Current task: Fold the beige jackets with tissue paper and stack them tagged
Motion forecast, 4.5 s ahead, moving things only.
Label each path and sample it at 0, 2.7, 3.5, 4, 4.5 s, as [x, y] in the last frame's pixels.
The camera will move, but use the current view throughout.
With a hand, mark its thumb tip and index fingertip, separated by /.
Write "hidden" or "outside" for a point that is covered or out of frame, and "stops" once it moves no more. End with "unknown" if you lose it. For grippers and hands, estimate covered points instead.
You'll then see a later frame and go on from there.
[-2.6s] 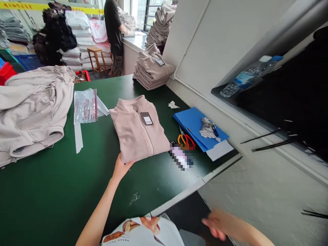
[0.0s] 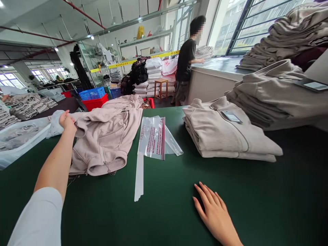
beige zip jacket: [102, 137] outside outside outside outside
left hand: [69, 114]/[69, 110] [62, 202]/[62, 194] outside outside unknown

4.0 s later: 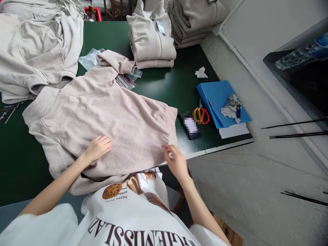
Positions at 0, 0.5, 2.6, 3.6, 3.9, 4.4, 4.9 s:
beige zip jacket: [105, 126] [106, 129] [116, 133] [110, 130] [115, 127] [111, 128] [108, 125]
left hand: [109, 144]/[110, 146] [76, 221]/[84, 209] [56, 172]/[57, 174] [96, 104]/[90, 109] [103, 98]/[100, 92] [105, 96]/[100, 88] [104, 78]/[94, 74]
right hand: [165, 149]/[162, 147] [151, 142]/[151, 144] [182, 180]/[181, 179] [158, 82]/[156, 81] [162, 81]/[161, 81] [179, 95]/[178, 97] [190, 161]/[184, 158]

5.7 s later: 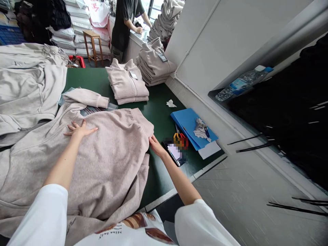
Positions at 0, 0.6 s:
left hand: [98, 127]/[82, 123] [89, 133]/[85, 128]
right hand: [148, 136]/[144, 134] [157, 163]/[159, 155]

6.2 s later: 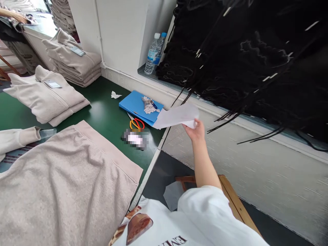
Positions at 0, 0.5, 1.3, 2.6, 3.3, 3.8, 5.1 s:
beige zip jacket: [64, 188] [64, 188] [64, 188] [64, 188] [64, 188] [64, 188] [70, 221]
white tissue paper sheet: [177, 116] [130, 157] [51, 225] [50, 215] stops
right hand: [194, 120]/[194, 116] [100, 197]/[97, 189] [49, 225]/[44, 210] [148, 111]/[149, 112] [146, 115]/[146, 116] [149, 116]/[150, 119] [75, 138]/[74, 130]

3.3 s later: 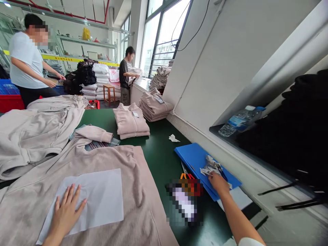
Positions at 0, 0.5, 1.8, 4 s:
beige zip jacket: [87, 195] [87, 195] [87, 224] [92, 221]
left hand: [82, 201]/[79, 187] [83, 202]/[80, 188] [99, 195]/[93, 182] [95, 104]/[97, 107]
right hand: [210, 176]/[208, 178] [214, 180]/[215, 185] [130, 153]/[132, 146] [108, 146]/[115, 142]

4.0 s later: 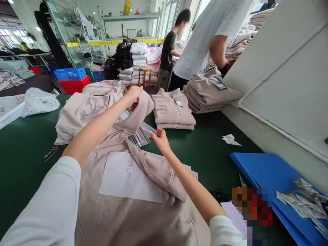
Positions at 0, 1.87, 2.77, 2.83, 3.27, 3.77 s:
beige zip jacket: [131, 191] [119, 202] [134, 184] [136, 184] [143, 185] [137, 194]
left hand: [141, 86]/[142, 90] [87, 146]/[85, 149] [185, 181]/[190, 173] [185, 180]/[191, 172] [188, 171]/[192, 161] [166, 164]/[166, 161]
right hand: [150, 133]/[155, 130] [192, 166]/[192, 174] [199, 194]/[192, 186] [199, 194]/[192, 187] [197, 195]/[190, 190] [202, 183]/[197, 178]

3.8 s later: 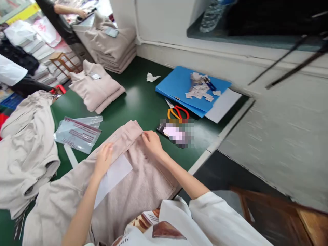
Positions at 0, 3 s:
beige zip jacket: [108, 188] [116, 193]
left hand: [110, 148]/[113, 144] [51, 196]/[51, 195]
right hand: [144, 135]/[143, 133] [123, 142]/[126, 133]

